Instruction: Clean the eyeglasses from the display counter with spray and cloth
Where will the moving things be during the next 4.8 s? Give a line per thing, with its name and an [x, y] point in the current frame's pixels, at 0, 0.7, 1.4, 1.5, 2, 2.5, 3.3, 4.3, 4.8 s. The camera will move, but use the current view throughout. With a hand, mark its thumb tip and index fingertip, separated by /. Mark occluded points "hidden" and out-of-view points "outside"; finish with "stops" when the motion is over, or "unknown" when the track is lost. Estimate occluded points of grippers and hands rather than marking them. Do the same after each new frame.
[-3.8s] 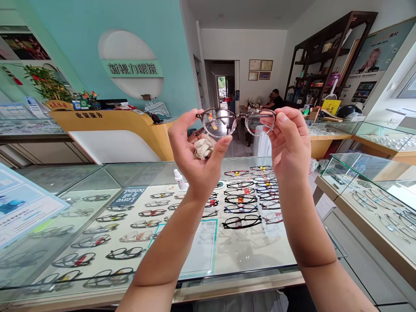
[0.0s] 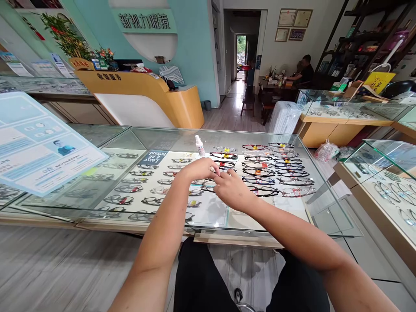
clear-framed eyeglasses with orange tag: [216, 172] [251, 136] [259, 139] [260, 139] [263, 144] [264, 142] [246, 131] [275, 140] [274, 136]
beige cleaning cloth: hidden [232, 140] [246, 150] [246, 149] [248, 152] [248, 151] [236, 144] [221, 147] [206, 154]
left hand: [216, 178]/[218, 178] [249, 140]/[243, 143] [263, 150]/[257, 146] [262, 149]/[256, 146] [262, 153]/[258, 151] [264, 152]/[259, 150] [253, 139]/[245, 140] [223, 127]/[198, 128] [207, 133]/[203, 136]
right hand: [220, 188]/[219, 192] [257, 145]/[257, 150] [264, 146]/[264, 150] [266, 145]/[266, 149] [288, 133]/[291, 131] [269, 144]/[283, 126] [270, 153]/[267, 139] [269, 140]/[265, 148] [268, 142]/[264, 150]

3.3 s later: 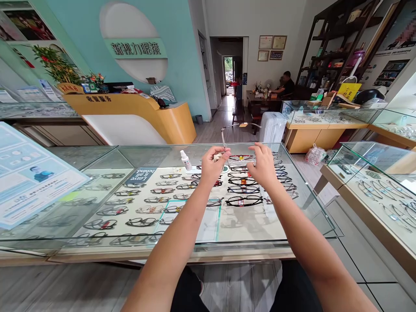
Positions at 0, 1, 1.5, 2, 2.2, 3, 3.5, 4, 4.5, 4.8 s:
clear-framed eyeglasses with orange tag: [226, 144] [252, 150] [251, 147] [255, 145] [254, 146] [252, 147] [247, 152] [242, 156] [236, 158] [246, 152]
beige cleaning cloth: [216, 157] [205, 161] [193, 168] [208, 160] [211, 158] [216, 171] [216, 172] [215, 171] hidden hidden
small white spray bottle: [186, 160] [185, 158] [184, 157] [208, 147] [216, 149] [212, 154] [216, 156] [217, 160] [222, 162] [226, 165]
left hand: [231, 152]/[226, 153] [205, 142]/[182, 144] [192, 148]/[189, 151] [217, 146]/[215, 145] [225, 149]/[223, 150] [222, 154]/[217, 152] [220, 149]/[222, 154] [212, 144]/[224, 161] [226, 151]/[228, 163] [238, 162]/[234, 169]
right hand: [251, 162]/[248, 149] [246, 151]/[244, 158] [245, 153]/[244, 160] [248, 150]/[246, 156] [249, 150]/[245, 154] [247, 150]/[242, 153] [243, 154]/[237, 157] [239, 158]/[233, 163] [236, 162]/[229, 167] [245, 154]/[238, 157]

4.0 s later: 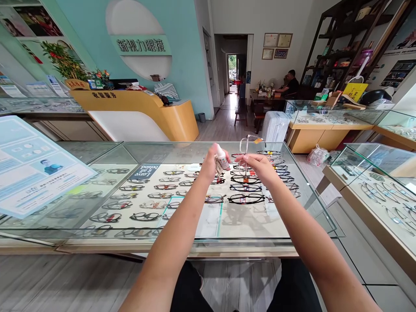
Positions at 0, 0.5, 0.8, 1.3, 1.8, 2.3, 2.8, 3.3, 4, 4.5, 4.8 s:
clear-framed eyeglasses with orange tag: [245, 154] [240, 156] [249, 150] [251, 150] [253, 149] [254, 148] [253, 148] [251, 149] [252, 149] [246, 152] [248, 151]
beige cleaning cloth: [218, 168] hidden hidden hidden hidden hidden [220, 159] [223, 161] [234, 162] [233, 167] [233, 163]
small white spray bottle: [222, 157] [226, 159] [230, 162] [192, 143] [186, 157] stops
left hand: [216, 141]/[227, 158] [230, 149]/[231, 161] [241, 160]/[237, 167] [201, 141]/[196, 142] [191, 158]/[189, 158] [177, 144]/[175, 151] [221, 153]/[218, 145] [227, 155]/[227, 151] [231, 150]/[234, 158] [229, 148]/[228, 158] [227, 146]/[227, 151]
right hand: [242, 156]/[236, 161] [240, 160]/[232, 165] [249, 152]/[242, 155] [252, 150]/[245, 152] [255, 148]/[248, 150] [255, 148]/[248, 150] [254, 148]/[247, 150] [253, 149]/[246, 152] [253, 149]/[246, 151] [247, 155]/[239, 158] [248, 152]/[241, 154]

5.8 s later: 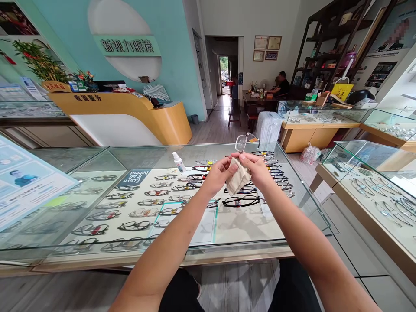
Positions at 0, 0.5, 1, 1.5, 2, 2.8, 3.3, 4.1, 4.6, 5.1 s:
clear-framed eyeglasses with orange tag: [241, 149] [239, 149] [239, 148] [234, 150] [236, 149] [237, 149] [237, 149] [232, 152] [226, 159] [228, 161]
beige cleaning cloth: [237, 177] [238, 177] [239, 173] [235, 176] [238, 171] [235, 174] [235, 174] [222, 162] stops
left hand: [240, 166]/[239, 163] [243, 170]/[243, 160] [244, 169]/[243, 164] [236, 161]/[236, 167] [244, 169]/[242, 165] [241, 166]/[240, 165] [240, 167]/[240, 166] [214, 149]/[223, 153] [215, 147]/[220, 157] [232, 163]/[228, 159]
right hand: [239, 155]/[231, 156] [241, 155]/[232, 156] [242, 155]/[233, 156] [234, 158]/[222, 160] [239, 153]/[230, 157] [238, 154]/[227, 157] [239, 153]/[228, 157] [236, 159]/[230, 166] [225, 170]/[223, 179] [230, 167]/[227, 177]

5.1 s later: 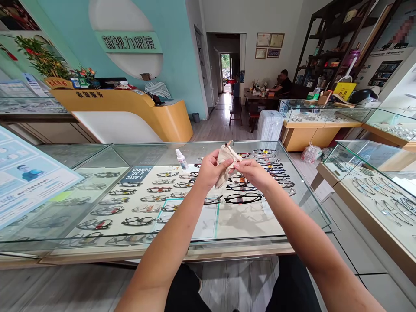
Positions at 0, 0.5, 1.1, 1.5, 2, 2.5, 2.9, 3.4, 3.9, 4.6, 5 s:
clear-framed eyeglasses with orange tag: [231, 159] [234, 161] [234, 161] [230, 166] [230, 164] [237, 156] [241, 151] [239, 153] [239, 160] [230, 85] [231, 84]
beige cleaning cloth: [226, 162] [226, 165] [227, 164] [224, 164] [224, 163] [218, 158] [214, 159] [217, 161] [221, 167] [187, 113] [187, 106]
left hand: [236, 160]/[232, 157] [229, 159]/[229, 160] [229, 159]/[229, 161] [225, 150]/[226, 162] [229, 153]/[228, 161] [207, 139]/[213, 147] [212, 144]/[212, 147] [236, 160]/[223, 146] [239, 167]/[229, 147] [222, 99]/[171, 67] [224, 93]/[185, 65]
right hand: [234, 164]/[231, 174] [234, 165]/[232, 175] [236, 163]/[233, 174] [230, 168]/[228, 180] [231, 166]/[229, 178] [241, 157]/[235, 166] [246, 151]/[239, 161] [244, 155]/[241, 168] [242, 160]/[243, 173] [252, 111]/[281, 72] [254, 105]/[275, 75]

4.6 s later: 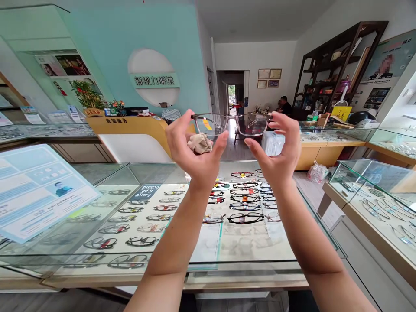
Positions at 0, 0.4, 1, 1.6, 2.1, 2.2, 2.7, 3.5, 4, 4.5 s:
beige cleaning cloth: [200, 144] [200, 140] [198, 138] [201, 139] [202, 139] [202, 138] [200, 139] [208, 138] [210, 139] [207, 145]
left hand: [225, 133]/[191, 115] [226, 130]/[201, 114] [224, 130]/[203, 115] [225, 132]/[209, 121] [224, 132]/[212, 121] [223, 132]/[213, 122] [224, 133]/[213, 119] [229, 132]/[214, 116] [229, 133]/[212, 115] [229, 134]/[201, 115]
right hand: [248, 141]/[267, 116] [248, 138]/[263, 117] [253, 134]/[261, 118] [255, 133]/[260, 116] [257, 132]/[262, 116] [258, 132]/[262, 118] [255, 133]/[258, 123] [253, 132]/[261, 111] [253, 134]/[257, 112] [270, 127]/[261, 113]

